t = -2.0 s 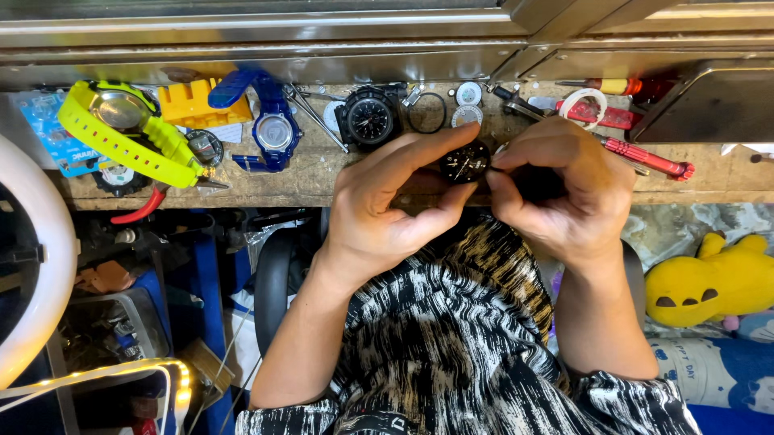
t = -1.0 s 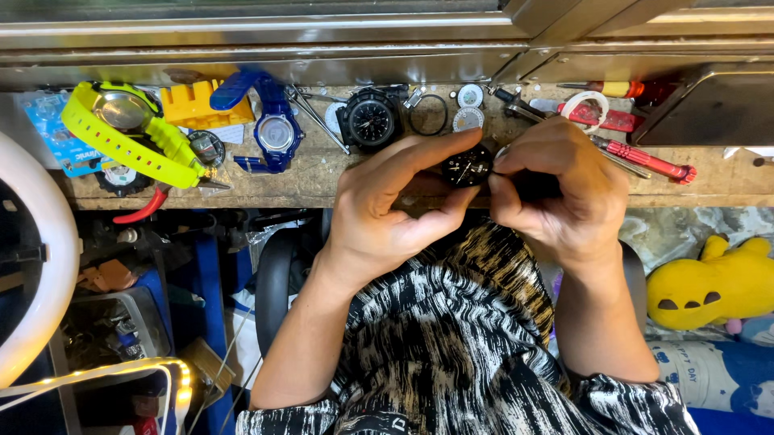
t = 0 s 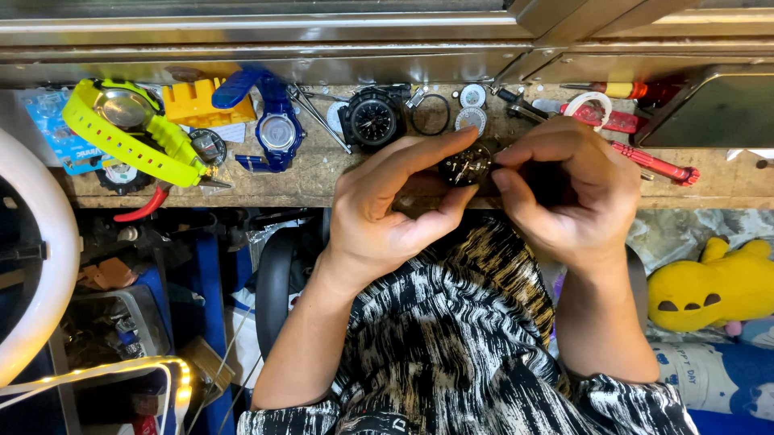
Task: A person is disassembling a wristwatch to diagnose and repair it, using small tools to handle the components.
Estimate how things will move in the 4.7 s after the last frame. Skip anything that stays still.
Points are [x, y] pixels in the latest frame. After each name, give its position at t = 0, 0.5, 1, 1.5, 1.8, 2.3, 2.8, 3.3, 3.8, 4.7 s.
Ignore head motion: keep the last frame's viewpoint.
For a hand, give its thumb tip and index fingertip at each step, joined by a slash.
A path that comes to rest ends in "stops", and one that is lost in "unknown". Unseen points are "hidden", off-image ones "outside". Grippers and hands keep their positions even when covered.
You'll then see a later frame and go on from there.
watch movement with black dial: [464, 164] [464, 164] [467, 164] [467, 165] [466, 165] [466, 165] [465, 167] [467, 162] [463, 189] [476, 198]
left hand: [469, 182]/[467, 137] [472, 183]/[468, 137] [472, 183]/[469, 137] [472, 184]/[470, 136] [472, 184]/[470, 136] [473, 185]/[470, 136] [476, 186]/[468, 137] [477, 187]/[471, 138] [480, 202]/[454, 163] [502, 224]/[475, 184]
right hand: [503, 170]/[511, 163] [498, 170]/[510, 158] [498, 170]/[513, 161] [503, 168]/[511, 158] [503, 169]/[510, 160] [500, 173]/[512, 161] [498, 171]/[513, 162] [500, 177]/[514, 160] [524, 157]/[534, 142] [532, 154]/[536, 144]

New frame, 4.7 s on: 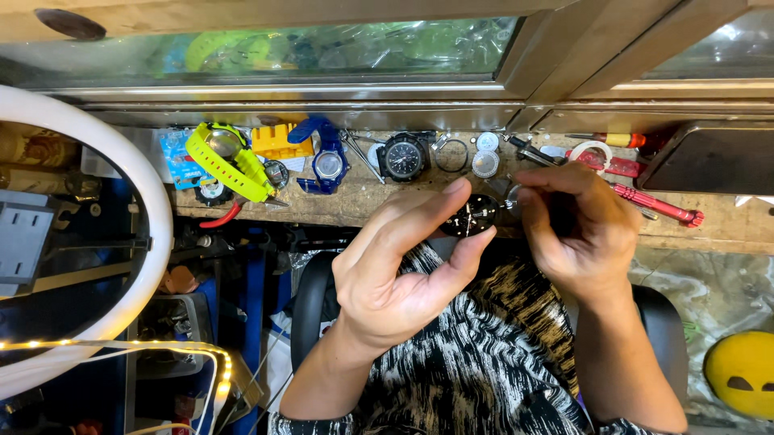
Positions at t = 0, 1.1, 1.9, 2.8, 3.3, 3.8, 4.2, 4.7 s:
watch movement with black dial: [473, 216] [477, 215] [473, 215] [474, 179] [483, 182] [494, 201] [480, 198] [482, 209]
left hand: [483, 229]/[456, 194] [489, 231]/[462, 192] [485, 232]/[462, 193] [480, 201]/[467, 157] [488, 204]/[483, 158] [497, 224]/[506, 175] [474, 230]/[480, 173] [478, 240]/[488, 186]
right hand: [529, 187]/[531, 179] [528, 187]/[527, 180] [526, 189]/[527, 184] [532, 188]/[532, 178] [517, 187]/[522, 175] [506, 196]/[508, 185] [533, 199]/[535, 191] [506, 212]/[514, 198]

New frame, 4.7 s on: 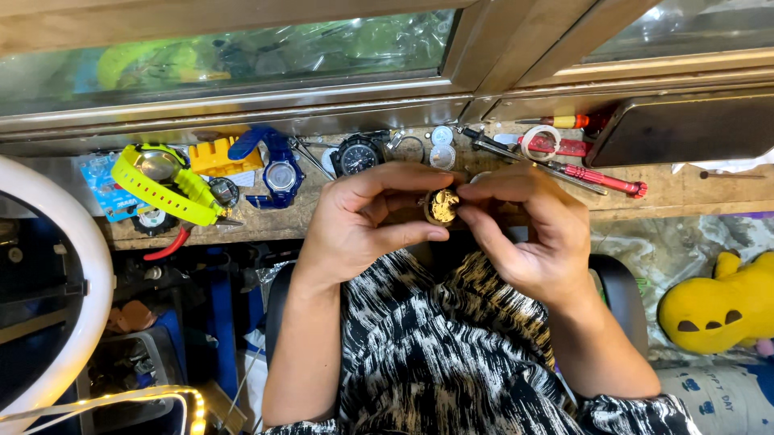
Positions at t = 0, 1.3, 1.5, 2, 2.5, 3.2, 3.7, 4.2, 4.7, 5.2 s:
watch movement with black dial: [441, 207] [449, 209] [450, 209] [450, 208] [450, 210] [445, 203] [443, 205] [440, 202] [443, 241] [442, 241]
left hand: [441, 239]/[444, 183] [451, 239]/[451, 182] [454, 240]/[453, 185] [453, 240]/[450, 186] [452, 239]/[451, 185] [445, 237]/[441, 177] [437, 236]/[438, 177] [434, 232]/[437, 176] [442, 269]/[455, 201] [439, 289]/[462, 220]
right hand: [465, 207]/[471, 192] [461, 197]/[471, 190] [457, 198]/[474, 192] [461, 198]/[474, 191] [457, 201]/[472, 195] [478, 209]/[475, 203] [451, 215]/[447, 201] [450, 221]/[446, 198] [467, 260]/[484, 236] [628, 199]/[637, 197]

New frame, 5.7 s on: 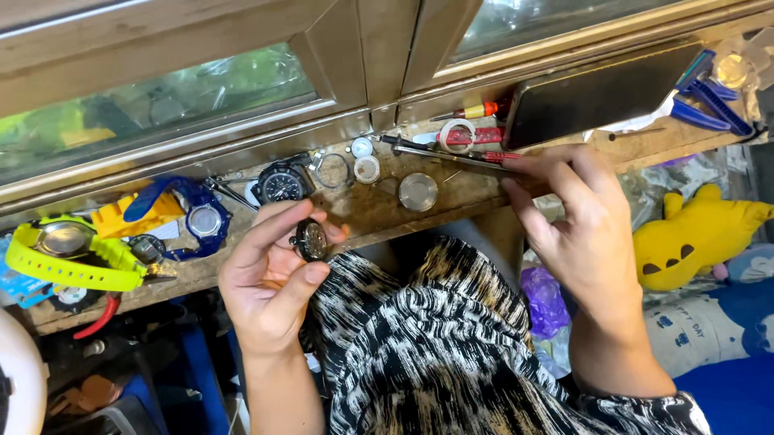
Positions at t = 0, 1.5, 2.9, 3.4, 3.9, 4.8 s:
watch movement with black dial: [311, 240] [303, 258] [311, 217] [315, 221] [309, 342] [350, 424]
metal tweezers: hidden outside outside outside outside [424, 362]
left hand: [325, 265]/[306, 210] [320, 280]/[301, 233] [310, 238]/[308, 185] [314, 242]/[313, 188] [273, 369]/[298, 283] outside/[364, 347]

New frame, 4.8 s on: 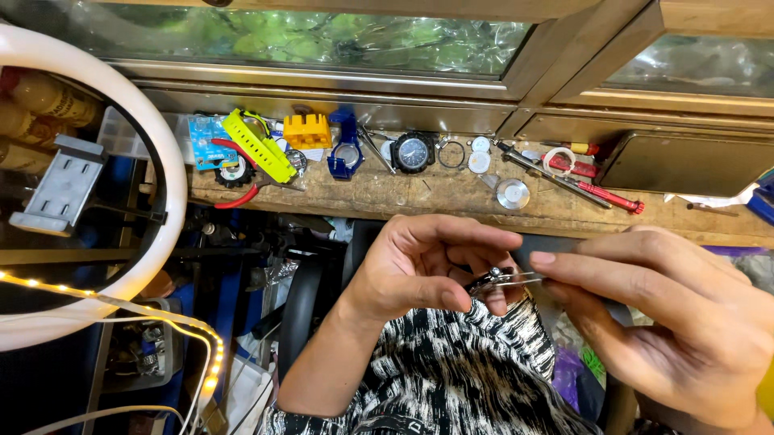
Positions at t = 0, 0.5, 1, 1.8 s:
watch movement with black dial: [489, 283] [494, 276] [491, 267] [492, 261]
metal tweezers: [538, 277] [537, 265] [548, 256] [538, 251]
left hand: [465, 307]/[509, 239] [468, 289]/[517, 239] [463, 276]/[515, 237] [466, 271]/[503, 235]
right hand: [555, 276]/[545, 256] [554, 267]/[543, 253] [555, 258]/[550, 251] [551, 251]/[544, 236]

